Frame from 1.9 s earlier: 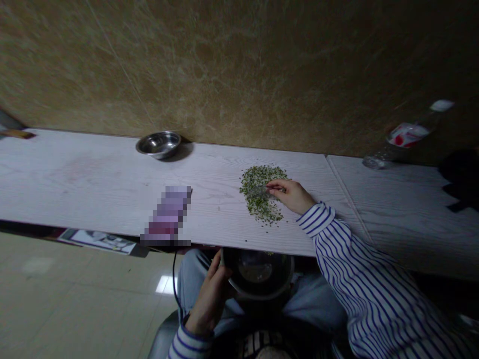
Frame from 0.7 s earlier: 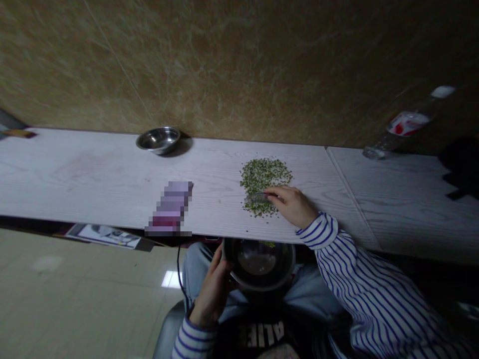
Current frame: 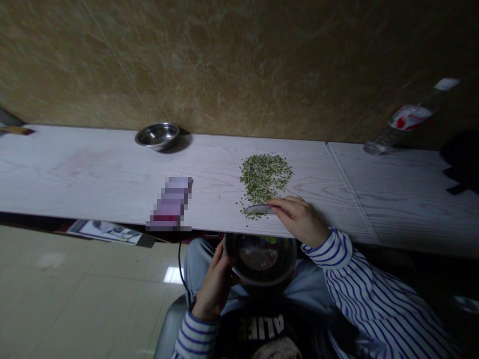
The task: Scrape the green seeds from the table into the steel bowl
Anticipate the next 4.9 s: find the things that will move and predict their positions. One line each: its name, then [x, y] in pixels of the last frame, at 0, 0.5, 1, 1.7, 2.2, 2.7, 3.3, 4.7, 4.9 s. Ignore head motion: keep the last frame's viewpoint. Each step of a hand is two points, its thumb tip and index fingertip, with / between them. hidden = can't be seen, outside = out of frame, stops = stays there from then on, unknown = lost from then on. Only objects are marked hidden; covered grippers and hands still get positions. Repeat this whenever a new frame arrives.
clear plastic scraper: [258, 209] [267, 213] [269, 216] [272, 219] [269, 220] [274, 218] [277, 219] [267, 219] [266, 219]
right hand: [274, 207]/[264, 205] [282, 212]/[273, 209] [284, 216]/[274, 214] [288, 219]/[278, 217] [286, 219]/[277, 216] [292, 218]/[283, 215] [292, 221]/[284, 216] [283, 219]/[273, 216] [281, 219]/[272, 215]

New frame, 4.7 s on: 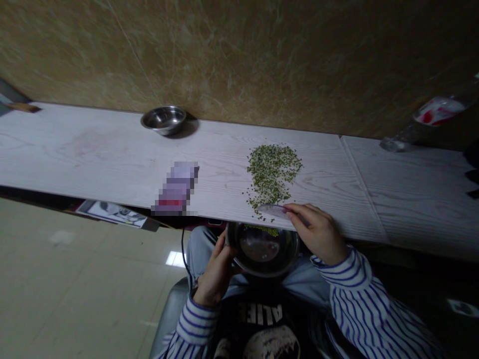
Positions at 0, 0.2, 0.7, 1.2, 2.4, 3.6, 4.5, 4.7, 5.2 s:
clear plastic scraper: [273, 210] [271, 210] [270, 208] [271, 211] [267, 213] [257, 210] [263, 190] [270, 189] [282, 188]
pile of green seeds: [272, 175] [272, 175] [272, 174] [272, 174] [271, 174] [272, 173] [274, 164] [274, 163] [274, 170]
right hand: [290, 212]/[280, 208] [288, 211]/[278, 207] [285, 209]/[276, 205] [287, 211]/[277, 207] [284, 214]/[276, 210] [275, 213]/[266, 207] [270, 198]/[269, 196] [278, 196]/[278, 195] [294, 196]/[292, 192]

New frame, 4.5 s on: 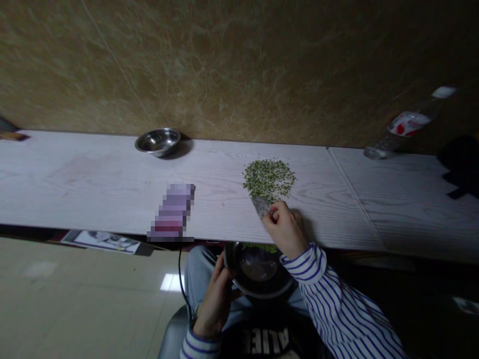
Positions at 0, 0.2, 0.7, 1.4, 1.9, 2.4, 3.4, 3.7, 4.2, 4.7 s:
clear plastic scraper: [260, 205] [268, 204] [279, 202] [250, 192] [247, 207] [263, 201] [260, 217] [269, 219] [271, 222] [271, 229]
right hand: [268, 213]/[267, 211] [275, 211]/[275, 210] [291, 210]/[289, 207] [262, 192]/[259, 192] [263, 199]/[257, 202] [276, 206]/[272, 205] [277, 224]/[270, 223] [284, 224]/[277, 222] [287, 228]/[279, 226] [286, 235]/[278, 232]

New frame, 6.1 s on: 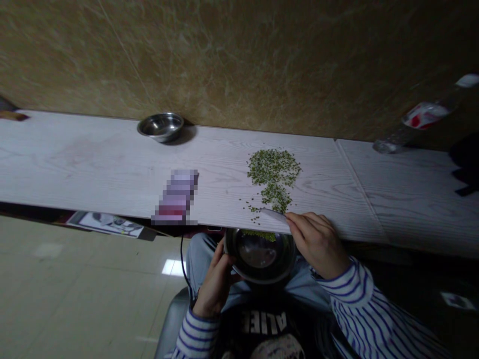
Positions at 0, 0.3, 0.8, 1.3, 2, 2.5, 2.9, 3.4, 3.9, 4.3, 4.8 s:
large steel bowl: [260, 254] [260, 255] [260, 254] [258, 254] [260, 254] [257, 256] [255, 256] [255, 256] [255, 256] [254, 256] [250, 254]
clear plastic scraper: [275, 215] [274, 217] [273, 218] [263, 220] [286, 216] [274, 225] [259, 233] [266, 221] [277, 217] [275, 213] [263, 206]
left hand: [235, 255]/[230, 234] [235, 254]/[229, 233] [235, 255]/[231, 233] [234, 255]/[229, 233] [235, 255]/[231, 232] [232, 255]/[226, 234] [230, 253]/[227, 234] [229, 253]/[225, 234] [229, 253]/[226, 234] [228, 254]/[224, 234] [224, 253]/[220, 233]
right hand: [291, 222]/[284, 218] [290, 222]/[283, 218] [289, 223]/[281, 221] [282, 226]/[273, 224] [302, 227]/[294, 221] [291, 234]/[282, 230] [276, 244]/[268, 239] [280, 231]/[274, 224] [292, 225]/[286, 218] [287, 222]/[281, 214] [277, 213]/[272, 208]

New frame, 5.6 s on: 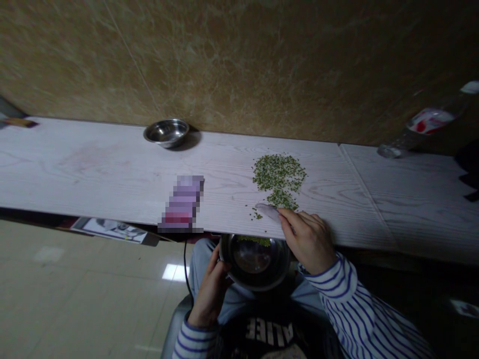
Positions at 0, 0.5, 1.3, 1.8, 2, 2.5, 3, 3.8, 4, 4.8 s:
large steel bowl: [255, 260] [249, 259] [244, 260] [253, 259] [256, 261] [265, 271] [269, 276] [276, 269] stops
clear plastic scraper: [268, 211] [261, 208] [250, 211] [247, 229] [250, 237] [283, 227] [316, 221] [308, 224] [299, 225] [285, 197]
left hand: [229, 260]/[224, 239] [223, 260]/[219, 239] [216, 264]/[214, 240] [225, 264]/[223, 239] [229, 264]/[226, 239] [237, 273]/[233, 249] [241, 275]/[234, 254] [251, 260]/[242, 245] [251, 260]/[243, 244] [249, 258]/[238, 241]
right hand: [285, 216]/[277, 212] [276, 212]/[270, 209] [268, 213]/[259, 212] [269, 230]/[257, 231] [272, 238]/[260, 240] [304, 233]/[297, 227] [333, 234]/[327, 226] [330, 228]/[319, 223] [319, 224]/[309, 222] [298, 195]/[288, 191]

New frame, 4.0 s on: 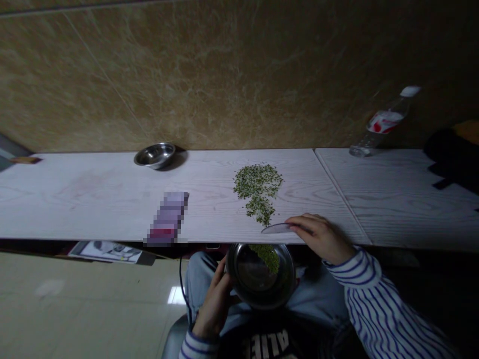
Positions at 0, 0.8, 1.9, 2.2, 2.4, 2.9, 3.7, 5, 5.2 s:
clear plastic scraper: [276, 228] [263, 203] [270, 191] [269, 197] [268, 204] [286, 194] [281, 192] [292, 205] [291, 210]
left hand: [235, 268]/[231, 253] [233, 266]/[227, 251] [237, 267]/[230, 250] [238, 265]/[231, 250] [239, 267]/[233, 250] [241, 267]/[234, 251] [240, 267]/[233, 250] [243, 269]/[236, 250] [245, 269]/[237, 249]
right hand: [293, 226]/[284, 224] [275, 200]/[266, 198] [282, 193]/[275, 188] [282, 199]/[274, 194] [284, 204]/[275, 200] [299, 197]/[291, 190] [293, 194]/[286, 189] [306, 209]/[299, 202] [306, 214]/[298, 207]

